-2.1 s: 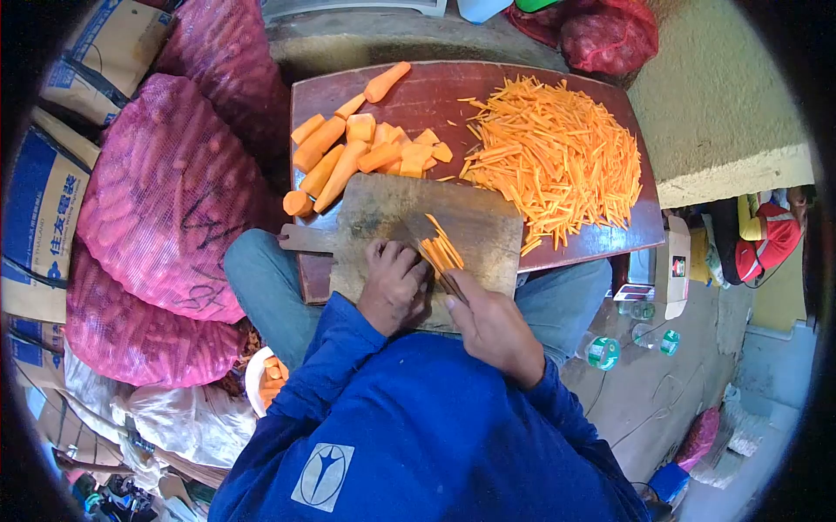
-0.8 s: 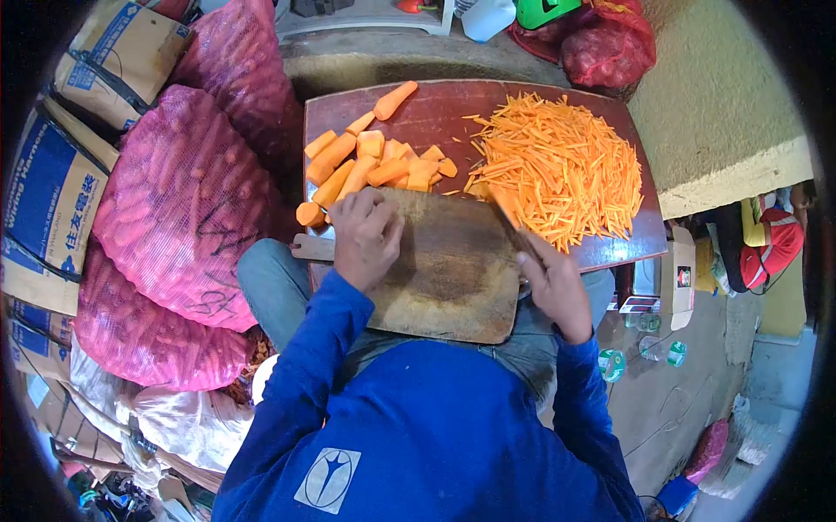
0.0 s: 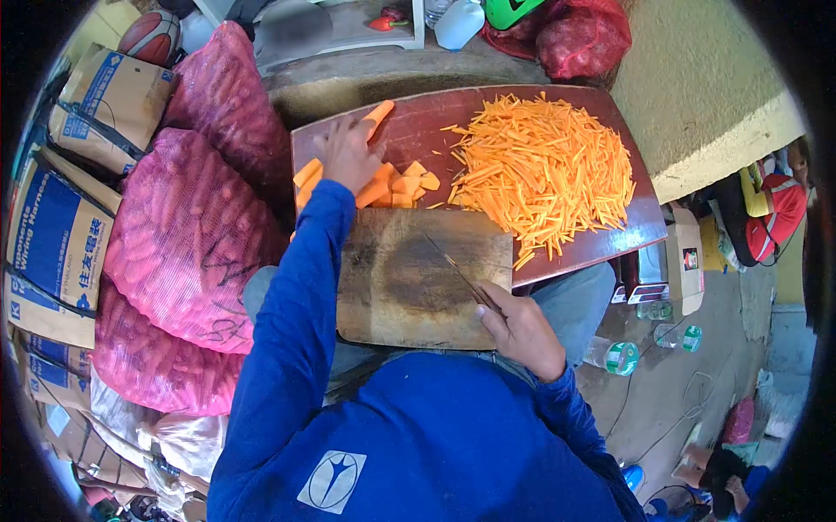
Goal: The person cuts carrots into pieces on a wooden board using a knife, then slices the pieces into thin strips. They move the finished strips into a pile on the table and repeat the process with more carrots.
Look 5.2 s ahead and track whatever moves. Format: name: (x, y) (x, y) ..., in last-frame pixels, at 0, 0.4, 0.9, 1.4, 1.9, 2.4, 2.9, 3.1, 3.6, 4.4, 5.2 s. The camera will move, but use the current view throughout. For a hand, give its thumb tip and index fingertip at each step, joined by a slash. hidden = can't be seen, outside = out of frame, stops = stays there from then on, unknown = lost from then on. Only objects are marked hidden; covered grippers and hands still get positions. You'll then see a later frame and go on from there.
kitchen knife with striped blade: (464, 277) (462, 277) (471, 269) (464, 273) (456, 286) (463, 297) (454, 285) (454, 283) (457, 288) (449, 298) (437, 283)
short carrot slice: hidden hidden (400, 194) (431, 274) (432, 274) (430, 277) (428, 271) (428, 269) (434, 274) stops
left hand: (379, 147)/(372, 125) (415, 192)/(411, 174) (414, 198)/(414, 195) (430, 293)/(427, 272) (417, 291)/(426, 275) (420, 304)/(432, 285) (418, 294)/(427, 271) (416, 293)/(428, 269) (418, 302)/(432, 278) (431, 310)/(436, 289) (425, 305)/(428, 283)
right hand: (479, 311)/(479, 286) (475, 314)/(476, 285) (485, 305)/(485, 281) (482, 308)/(480, 286) (480, 322)/(474, 299) (487, 334)/(482, 311) (476, 325)/(473, 301) (479, 323)/(475, 300) (480, 324)/(475, 302) (477, 339)/(472, 314) (460, 322)/(457, 297)

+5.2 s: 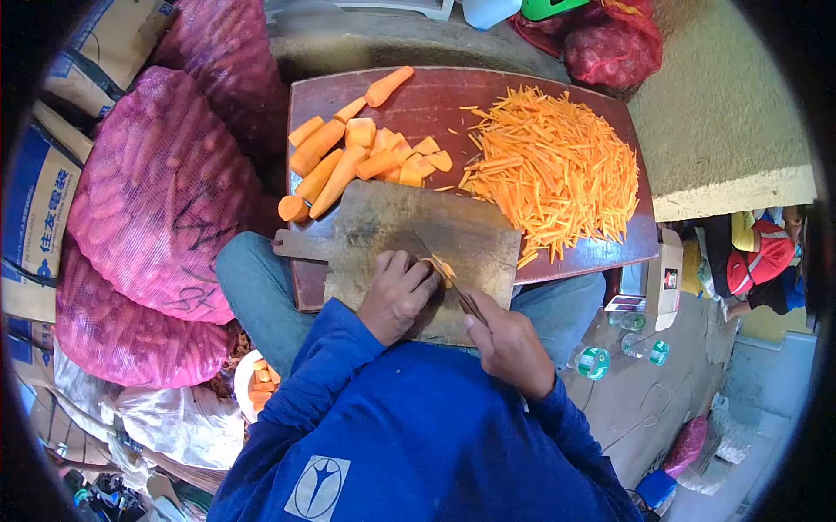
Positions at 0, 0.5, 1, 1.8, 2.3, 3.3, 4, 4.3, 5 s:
kitchen knife with striped blade: (447, 277) (445, 280) (434, 270) (437, 279) (430, 280) (443, 280) (447, 290) (523, 226) (478, 264)
short carrot slice: (439, 269) (441, 271) (439, 270) (441, 274) (438, 274) (440, 282) (443, 271) (512, 201) hidden
left hand: (426, 296)/(433, 274) (426, 296)/(435, 273) (423, 295)/(430, 271) (417, 302)/(422, 271) (415, 300)/(419, 273) (426, 275)/(421, 267) (388, 251)/(386, 248) (387, 218)/(382, 201) (384, 170)/(385, 146)
right hand: (467, 322)/(467, 294) (463, 324)/(462, 299) (453, 314)/(452, 289) (456, 321)/(460, 298) (453, 324)/(451, 304) (464, 325)/(463, 299) (483, 326)/(478, 306) (536, 267)/(537, 247) (491, 306)/(494, 286)

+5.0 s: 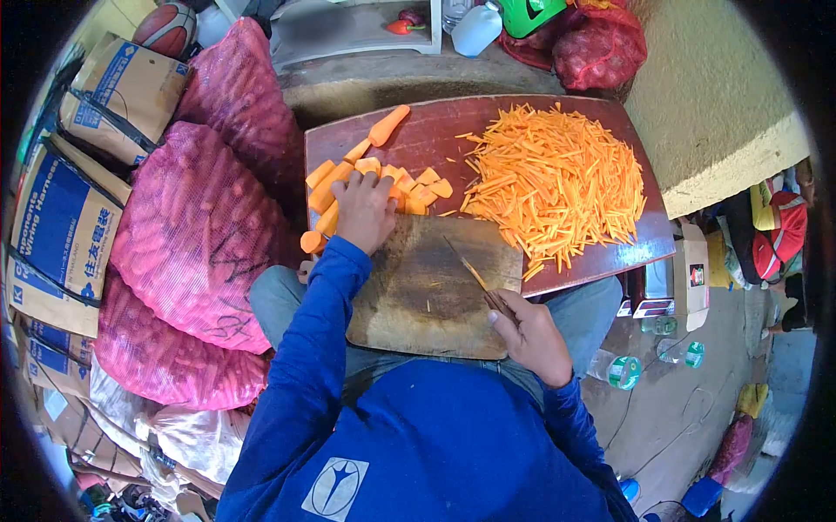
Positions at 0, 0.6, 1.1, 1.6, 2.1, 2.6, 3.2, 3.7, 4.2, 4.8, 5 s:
kitchen knife with striped blade: (477, 278) (483, 276) (480, 273) (480, 275) (482, 273) (484, 276) (482, 277) (491, 271) (473, 290) (462, 296) (458, 290)
long flat carrot slice: (390, 195) (390, 195) (390, 195) (390, 195) (390, 195) (390, 195) (398, 191) (420, 212) (448, 287) (455, 288) (456, 287)
tapered peeled carrot: (388, 125) (394, 121) (399, 146) (427, 158) (435, 159) stops
left hand: (390, 202)/(388, 180) (394, 142)/(388, 117) (387, 162)/(388, 138) (416, 168)/(416, 154) (404, 174)/(403, 153) (406, 175)/(412, 157) (407, 194)/(401, 178) (432, 222)/(422, 216) (443, 314)/(445, 294) stops
right hand: (491, 316)/(495, 297) (495, 314)/(498, 296) (495, 312)/(497, 294) (493, 312)/(495, 293) (495, 310)/(498, 294) (495, 313)/(499, 293) (493, 314)/(497, 296) (501, 309)/(502, 292) (491, 327)/(489, 310) (484, 344)/(484, 314) (480, 335)/(478, 307)

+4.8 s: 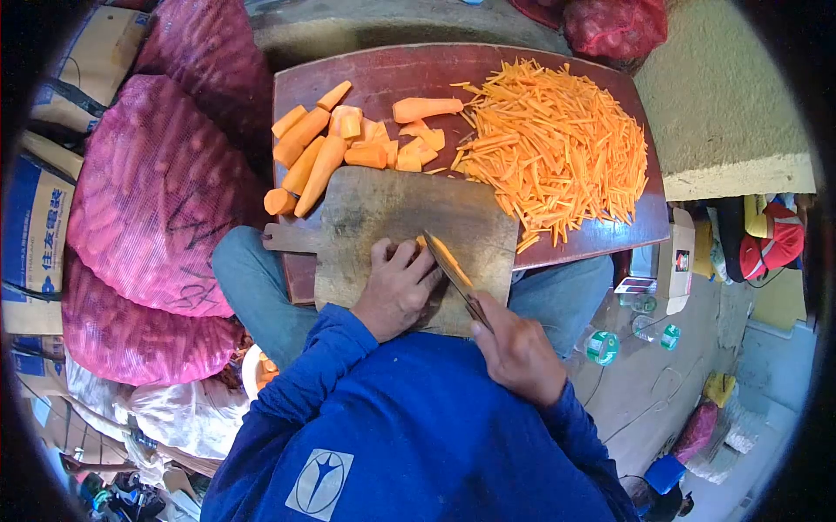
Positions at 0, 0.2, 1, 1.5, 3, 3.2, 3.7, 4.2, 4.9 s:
kitchen knife with striped blade: (452, 271) (448, 264) (440, 272) (426, 257) (423, 264) (418, 265) (418, 256) (428, 269) (409, 246)
long flat carrot slice: (440, 256) (440, 255) (436, 257) (427, 248) (428, 255) (428, 257) (424, 252) (429, 259) (414, 246)
left hand: (433, 291)/(443, 267) (431, 288)/(439, 266) (423, 292)/(434, 267) (423, 293)/(433, 267) (416, 291)/(422, 267) stops
right hand: (475, 328)/(476, 294) (471, 318)/(470, 285) (457, 321)/(461, 284) (446, 308)/(451, 275) (450, 311)/(445, 280) (442, 310)/(440, 282) (443, 305)/(440, 275) (445, 314)/(443, 287) (425, 288)/(430, 266)

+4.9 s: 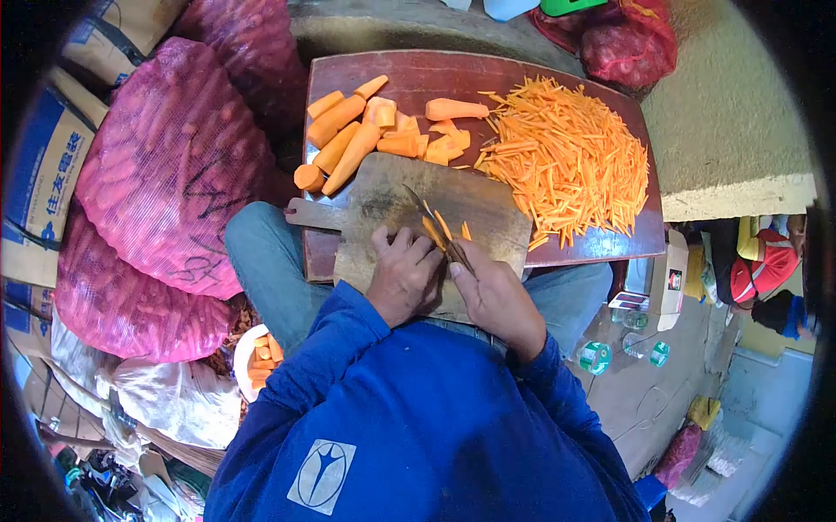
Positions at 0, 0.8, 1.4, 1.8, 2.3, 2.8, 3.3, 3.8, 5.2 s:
kitchen knife with striped blade: (438, 228) (434, 232) (445, 225) (437, 248) (434, 258) (571, 156) (493, 202) (523, 230) (496, 241)
long flat carrot slice: (440, 231) (443, 229) (442, 236) (458, 238) (458, 238) (583, 149) hidden hidden hidden
left hand: (436, 273)/(441, 254) (432, 264)/(436, 243) (430, 263)/(434, 243) (411, 240)/(408, 234) (394, 244)/(390, 236) (401, 249)/(400, 240) (409, 244)/(406, 235) (533, 183)/(534, 160) (433, 123)/(434, 99)
right hand: (450, 269)/(454, 250) (450, 275)/(452, 255) (461, 267)/(461, 248) (463, 294)/(460, 266) (470, 302)/(465, 281) (588, 190)/(590, 176) (521, 254)/(529, 226) (527, 270)/(541, 258) (495, 295)/(510, 264)

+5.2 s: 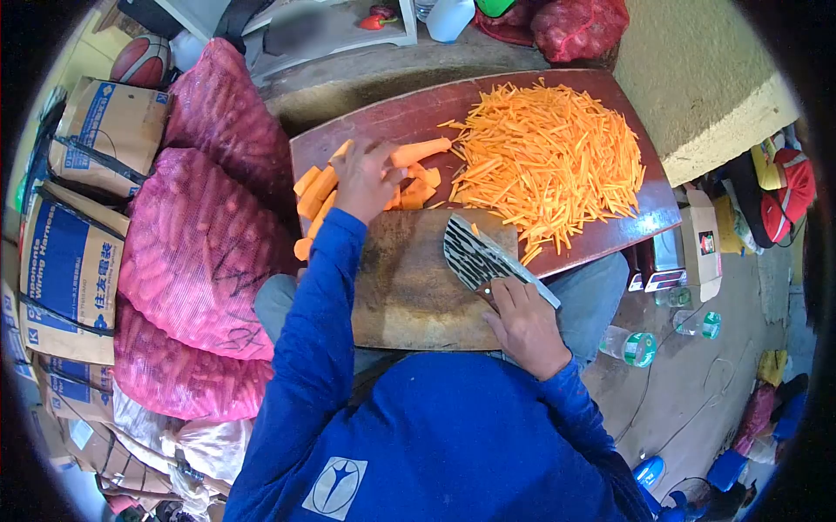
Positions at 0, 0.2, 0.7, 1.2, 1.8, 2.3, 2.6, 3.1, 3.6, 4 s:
kitchen knife with striped blade: (486, 265) (485, 261) (467, 245) stops
blocky carrot chunk: (354, 174) (354, 174) (354, 174) (354, 174) (354, 174) (362, 173) (366, 172) stops
left hand: (399, 172)/(392, 150) (402, 201)/(396, 176) (380, 267)/(372, 251) (383, 266)/(372, 251) (384, 256)/(374, 245) (368, 177)/(358, 163) (368, 183)/(364, 161) (374, 180)/(359, 146) (372, 195)/(355, 158) (377, 208)/(361, 170)
right hand: (490, 319)/(495, 287) (490, 319)/(493, 285) (472, 304)/(470, 270) (415, 313)/(430, 304) (431, 331)/(418, 303) (461, 325)/(455, 308) (457, 325)/(450, 312) (455, 324)/(450, 312) (456, 324)/(450, 310) (462, 323)/(456, 308)

